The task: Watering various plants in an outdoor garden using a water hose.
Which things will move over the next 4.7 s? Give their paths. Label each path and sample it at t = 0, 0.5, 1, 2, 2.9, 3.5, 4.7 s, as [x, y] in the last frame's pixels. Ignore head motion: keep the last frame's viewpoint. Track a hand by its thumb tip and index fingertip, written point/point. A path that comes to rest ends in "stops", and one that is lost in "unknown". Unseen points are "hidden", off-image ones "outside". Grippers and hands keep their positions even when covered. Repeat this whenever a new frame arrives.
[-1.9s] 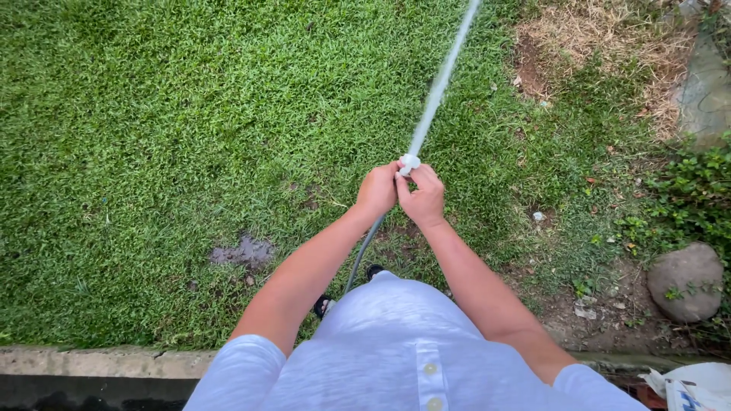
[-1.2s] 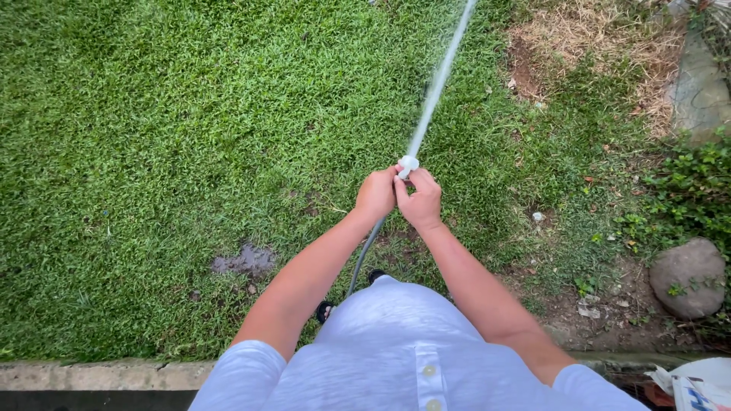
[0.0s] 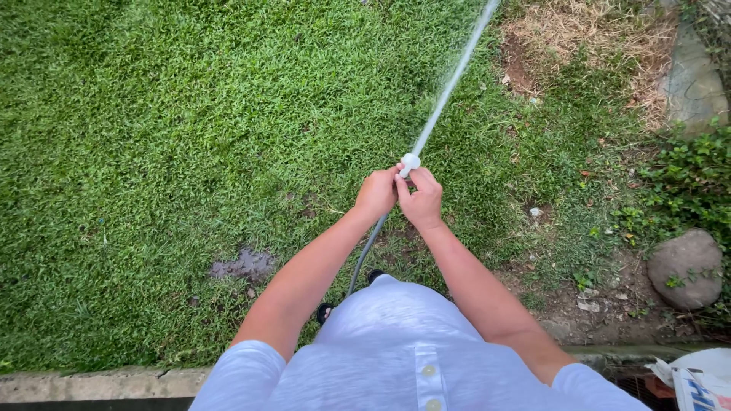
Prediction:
gray garden hose with white spray nozzle: [409, 164] [402, 164] [359, 155] [337, 161] [259, 209] [231, 243] [196, 289]
left hand: [399, 180]/[404, 167] [399, 181]/[398, 172] [360, 182]/[354, 181] [343, 188]/[338, 188] [277, 220]/[272, 218] [263, 259]/[260, 252] [229, 289]/[224, 284]
right hand: [398, 177]/[399, 165] [394, 178]/[393, 165] [352, 171]/[349, 162] [333, 178]/[337, 153] [267, 224]/[253, 205] [239, 260]/[220, 238] [206, 303]/[177, 282]

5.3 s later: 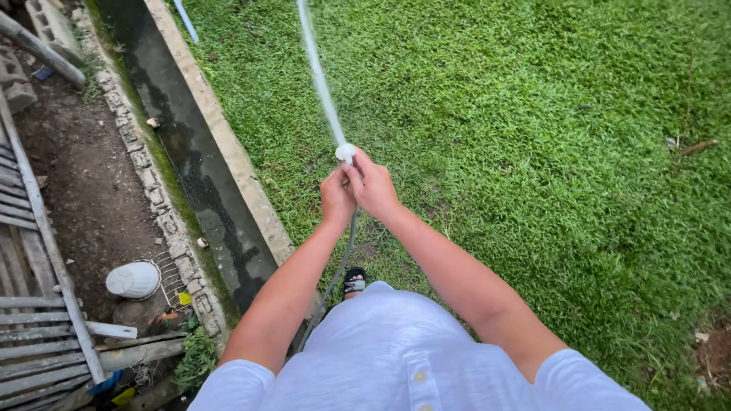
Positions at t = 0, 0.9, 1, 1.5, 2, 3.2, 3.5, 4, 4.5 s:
gray garden hose with white spray nozzle: [346, 154] [307, 156] [307, 157] [306, 163] [305, 161] [298, 168] [295, 168] [304, 164] [312, 155]
left hand: [354, 172]/[353, 166] [314, 170]/[312, 161] [315, 173]/[314, 166] [321, 182]/[320, 175] [314, 177]/[313, 171] [311, 190]/[312, 185] [306, 188]/[306, 187] [316, 194]/[315, 186] [316, 190]/[315, 181]
right hand: [346, 167]/[346, 149] [306, 168]/[304, 150] [307, 169]/[303, 152] [306, 174]/[304, 162] [303, 173]/[300, 159] [293, 182]/[291, 167] [291, 182]/[288, 168] [301, 178]/[299, 169] [308, 168]/[305, 162]

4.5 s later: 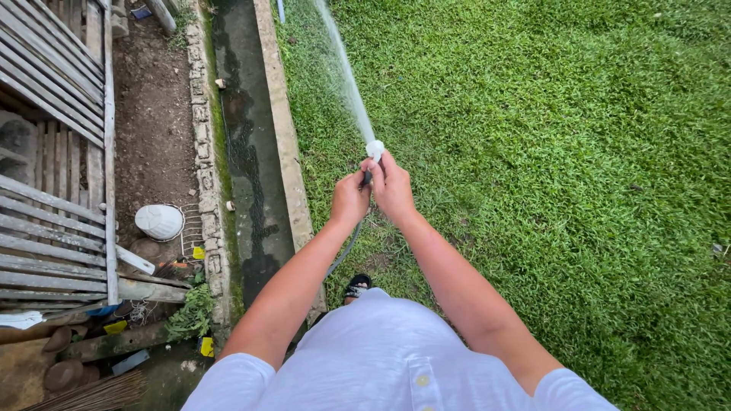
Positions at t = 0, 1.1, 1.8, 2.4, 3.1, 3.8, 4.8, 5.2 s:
right hand: [371, 161]/[369, 154] [368, 149]/[365, 141] [370, 149]/[368, 141] [369, 148]/[368, 138] [368, 151]/[366, 142] [368, 153]/[365, 146] [367, 157]/[372, 141] [375, 158]/[381, 143]

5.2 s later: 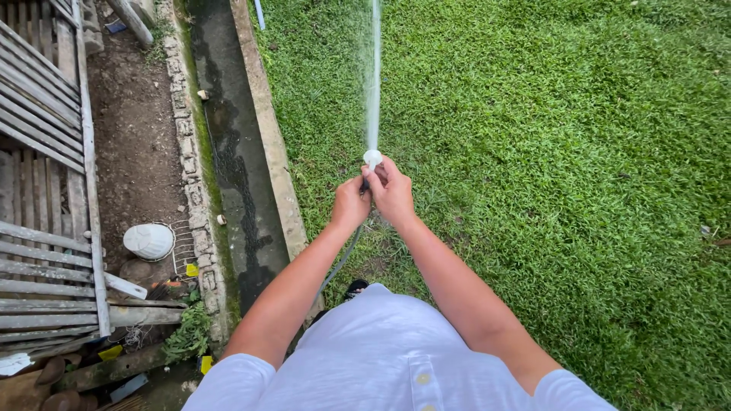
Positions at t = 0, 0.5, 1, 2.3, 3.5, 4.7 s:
gray garden hose with white spray nozzle: [372, 160] [379, 166] [398, 171] [453, 174] [456, 179] [452, 181]
left hand: [369, 188]/[368, 182] [378, 186]/[379, 182] [397, 188]/[399, 185] [443, 195]/[448, 188] [447, 198]/[450, 194] [441, 200]/[447, 193]
right hand: [366, 171]/[371, 155] [373, 177]/[379, 159] [393, 181]/[400, 164] [448, 184]/[458, 166] [451, 187]/[462, 169] [446, 192]/[460, 170]

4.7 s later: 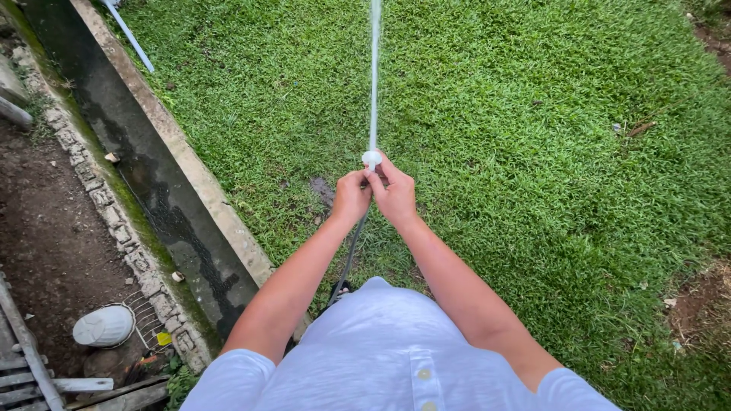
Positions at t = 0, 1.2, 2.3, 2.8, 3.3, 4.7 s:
gray garden hose with white spray nozzle: [372, 161] [406, 157] [427, 166] [439, 168] [435, 176] [348, 174]
left hand: [371, 182]/[374, 174] [399, 188]/[401, 179] [420, 191]/[423, 185] [433, 188]/[436, 187] [427, 205]/[424, 201] [352, 208]/[349, 202]
right hand: [368, 173]/[374, 149] [398, 168]/[406, 150] [422, 174]/[433, 155] [432, 177]/[448, 157] [427, 183]/[432, 174] [343, 182]/[343, 175]

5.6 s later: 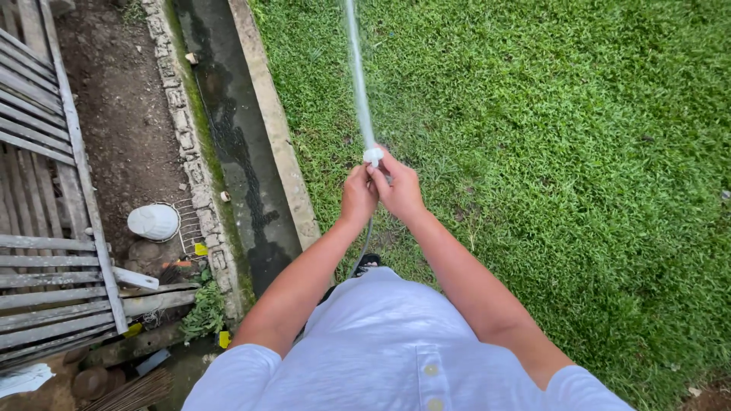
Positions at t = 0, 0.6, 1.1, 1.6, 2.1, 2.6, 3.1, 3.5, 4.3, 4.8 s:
gray garden hose with white spray nozzle: [373, 158] [357, 138] [354, 119] [379, 144] [303, 204] [276, 261] [280, 383] outside outside outside
left hand: [376, 172]/[376, 164] [359, 155]/[361, 148] [355, 139]/[354, 133] [379, 170]/[378, 162] [323, 226]/[313, 227] [287, 305]/[282, 298] [279, 408]/[271, 404] outside outside outside
right hand: [371, 169]/[374, 144] [354, 151]/[356, 124] [349, 134]/[348, 112] [375, 158]/[374, 139] [344, 233]/[328, 206] [321, 337]/[305, 335] outside outside outside outside

